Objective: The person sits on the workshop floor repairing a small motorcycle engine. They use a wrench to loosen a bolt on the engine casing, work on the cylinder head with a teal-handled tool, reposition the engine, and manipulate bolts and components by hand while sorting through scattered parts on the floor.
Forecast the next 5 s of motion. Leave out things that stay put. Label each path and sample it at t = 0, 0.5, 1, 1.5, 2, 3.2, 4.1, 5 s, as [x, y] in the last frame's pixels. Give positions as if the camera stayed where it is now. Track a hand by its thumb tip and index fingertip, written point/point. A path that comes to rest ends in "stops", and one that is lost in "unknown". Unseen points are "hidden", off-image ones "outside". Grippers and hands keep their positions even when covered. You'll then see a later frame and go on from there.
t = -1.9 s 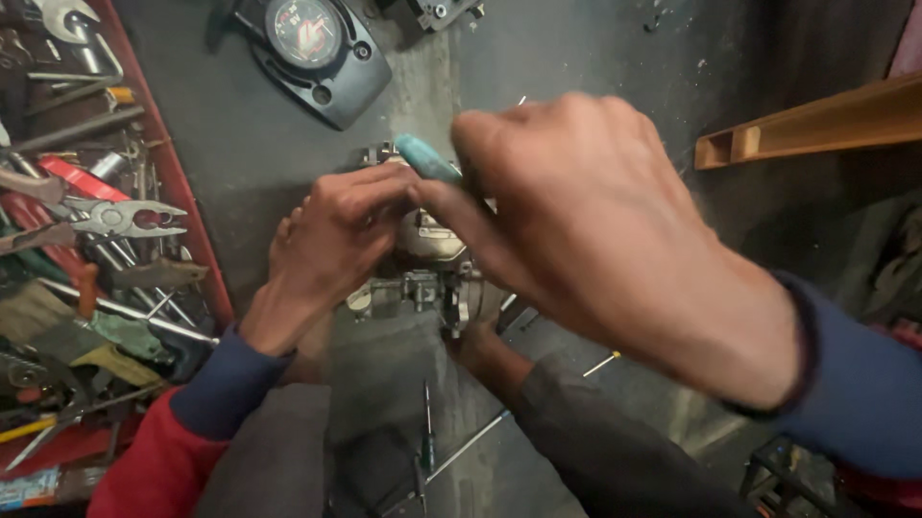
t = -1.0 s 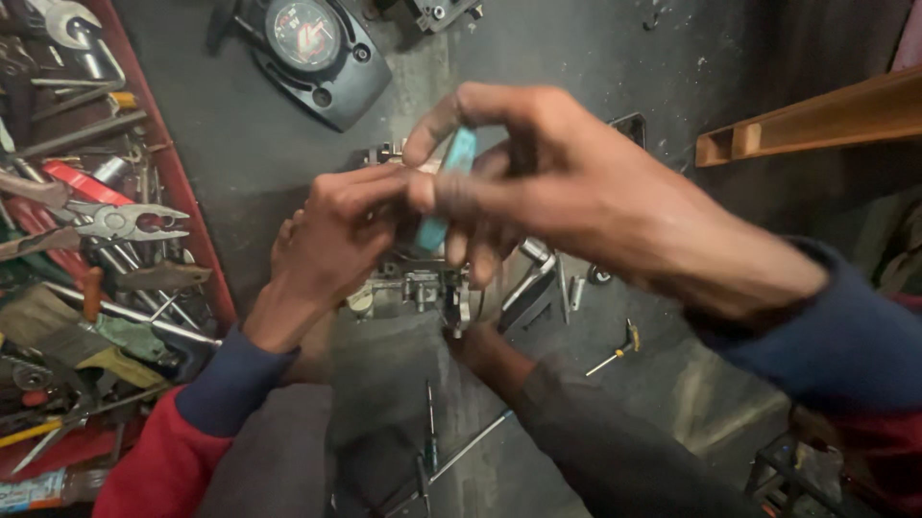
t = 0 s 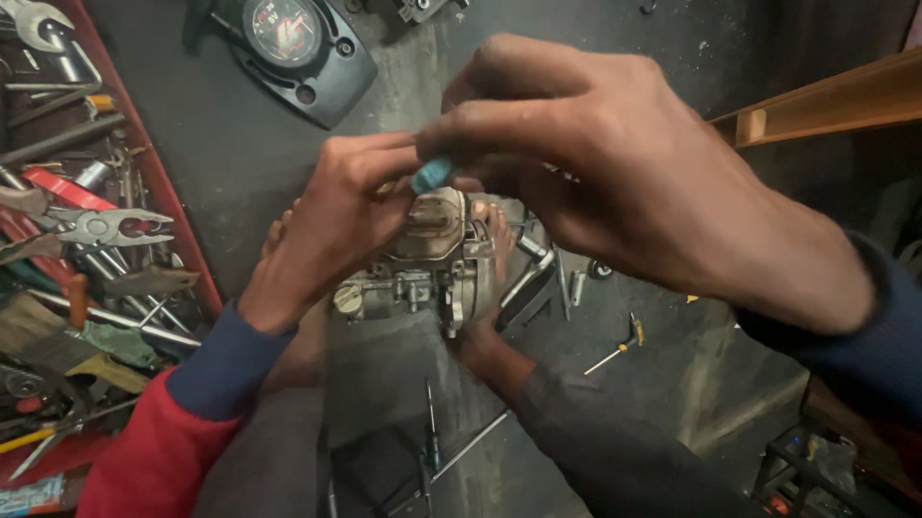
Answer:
teal T-handle wrench: [449, 171] [470, 185] [493, 171] [481, 151] [498, 144] [501, 154] [481, 152] [510, 169]
left hand: [426, 182]/[450, 158] [439, 174]/[458, 159] [464, 185]/[464, 162] [465, 172]/[471, 153] [480, 167]/[467, 138] [449, 191]/[487, 154] [476, 171]/[471, 143] [478, 179]/[480, 156]
right hand: [488, 186]/[449, 144] [557, 208]/[477, 164] [469, 214]/[437, 122] [566, 115]/[557, 75] [512, 180]/[566, 191] [566, 204]/[487, 131] [514, 189]/[544, 142] [487, 199]/[478, 116]

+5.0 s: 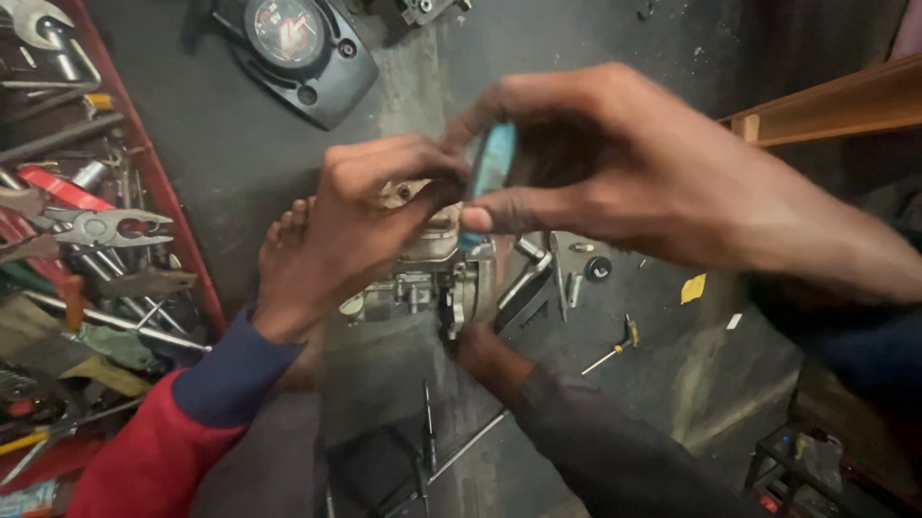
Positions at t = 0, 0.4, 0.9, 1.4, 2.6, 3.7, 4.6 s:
teal T-handle wrench: [486, 183] [485, 188] [489, 185] [490, 191] [509, 174] [635, 319] [644, 300]
left hand: [456, 191]/[459, 167] [456, 193]/[462, 172] [439, 187]/[443, 168] [436, 189]/[443, 173] [435, 187]/[439, 171] [371, 172]/[375, 153] [283, 123]/[286, 109]
right hand: [458, 215]/[450, 130] [474, 219]/[444, 140] [491, 227]/[472, 152] [484, 237]/[452, 140] [485, 180]/[477, 118] [612, 325]/[620, 318] [485, 305]/[525, 272]

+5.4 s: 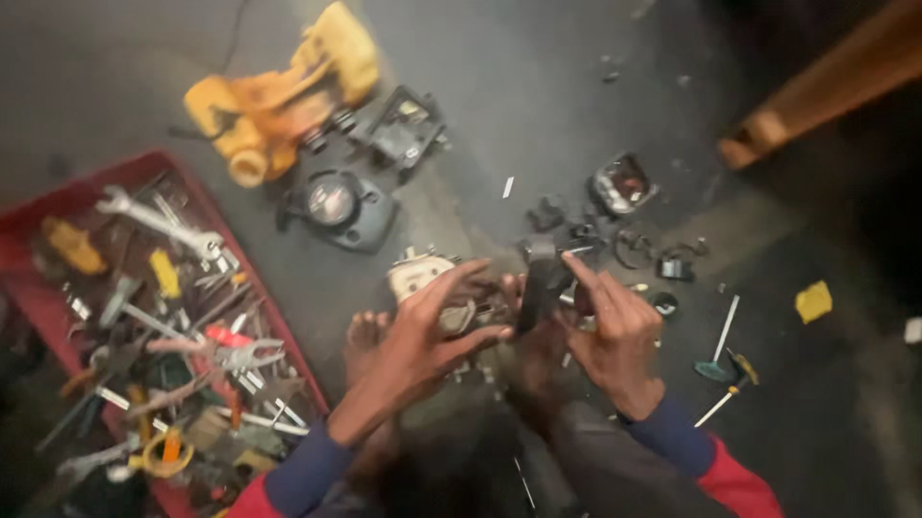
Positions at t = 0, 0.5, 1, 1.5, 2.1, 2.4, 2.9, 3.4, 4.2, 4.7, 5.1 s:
teal T-handle wrench: [717, 357] [717, 357] [717, 357] [717, 357] [717, 357] [717, 357] [717, 357] [717, 357] [687, 333] [702, 323] [685, 298]
black plastic engine shroud: [537, 288] [486, 296] [480, 319] [451, 343] [442, 341] [439, 339] [436, 336] [447, 334] [452, 324] stops
left hand: [504, 337]/[487, 266] [477, 342]/[470, 297] [463, 360]/[465, 315] [404, 392]/[438, 317] [412, 388]/[441, 316] [414, 384]/[439, 310] [418, 353]/[436, 313] [409, 376]/[419, 333] [437, 352]/[441, 315] [445, 349]/[451, 312] [445, 352]/[450, 314]
right hand: [555, 315]/[563, 254] [515, 333]/[526, 266] [525, 310]/[516, 285] [508, 355]/[496, 310] [499, 345]/[488, 305] [493, 340]/[483, 300] [491, 346]/[473, 327] [591, 340]/[599, 331] [496, 305]/[505, 289] [698, 347]/[720, 320] [687, 310]/[692, 285]

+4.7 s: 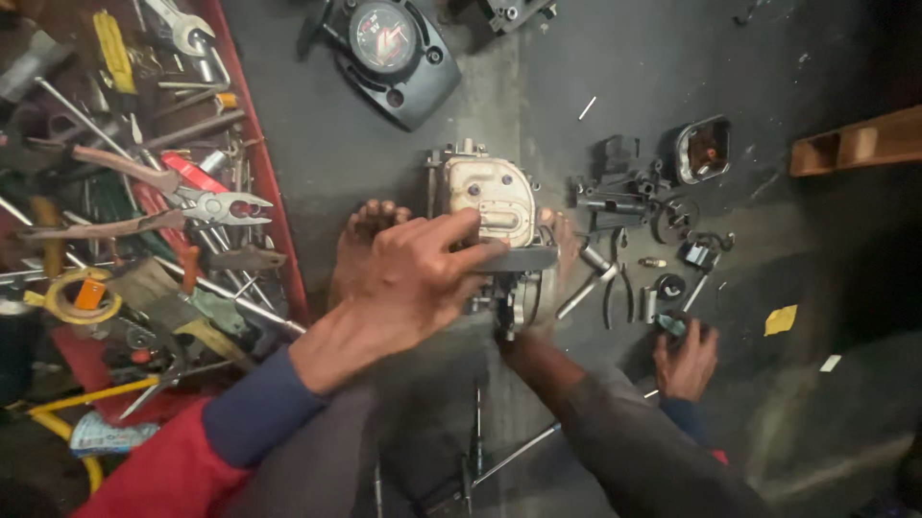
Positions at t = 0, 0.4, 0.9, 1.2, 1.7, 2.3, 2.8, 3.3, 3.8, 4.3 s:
teal T-handle wrench: [678, 317] [766, 314] [641, 319] [647, 316] [569, 337] [572, 341] [572, 323] [579, 311] [562, 295] [591, 290]
right hand: [663, 336]/[694, 318] [753, 324]/[768, 301] [672, 352]/[646, 306] [682, 354]/[644, 298] [634, 421]/[581, 386] [603, 388]/[562, 308] [562, 363]/[524, 298] [570, 354]/[582, 289] [572, 343]/[546, 254] [580, 325]/[552, 231]

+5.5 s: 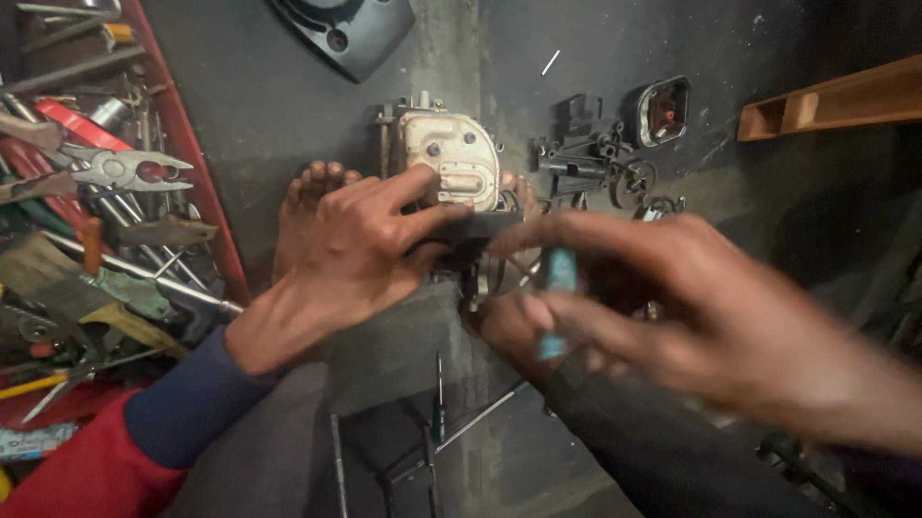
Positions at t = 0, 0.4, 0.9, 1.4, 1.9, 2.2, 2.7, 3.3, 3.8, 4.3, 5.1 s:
teal T-handle wrench: [552, 292] [543, 307] [539, 282] [554, 297] [540, 296] [548, 299] [543, 296] [555, 280] [517, 270] [515, 298] [541, 293]
right hand: [530, 324]/[496, 233] [552, 334]/[514, 246] [578, 327]/[564, 259] [532, 305]/[510, 226] [555, 337]/[518, 248] [540, 322]/[508, 257] [541, 310]/[533, 236] [545, 343]/[524, 275] [559, 314]/[519, 241] [509, 321]/[504, 243] [582, 362]/[525, 233]

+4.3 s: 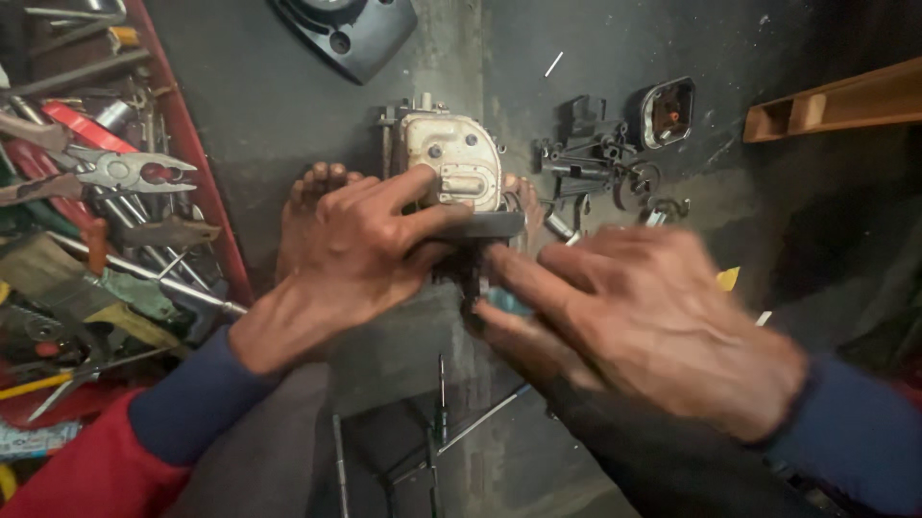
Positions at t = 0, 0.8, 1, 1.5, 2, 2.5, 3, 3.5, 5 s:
teal T-handle wrench: [519, 298] [546, 293] [548, 317] [551, 301] [544, 303] [556, 324] [711, 282] [570, 315] [563, 300]
black plastic engine shroud: [470, 229] [467, 229] [464, 227] [466, 227] [464, 230] [459, 230] [439, 231] [436, 231] hidden
left hand: [441, 251]/[465, 212] [436, 253]/[460, 209] [441, 248]/[463, 208] [438, 249]/[460, 206] [438, 251]/[468, 208] [449, 246]/[470, 173] [373, 279]/[368, 165] [365, 264]/[374, 163] [472, 120]/[446, 76]
right hand: [513, 321]/[508, 242] [587, 363]/[530, 233] [618, 312]/[505, 264] [547, 345]/[540, 298] [504, 349]/[550, 286] [557, 380]/[554, 288] [680, 318]/[698, 283] [471, 215]/[504, 175] [535, 185]/[510, 141]

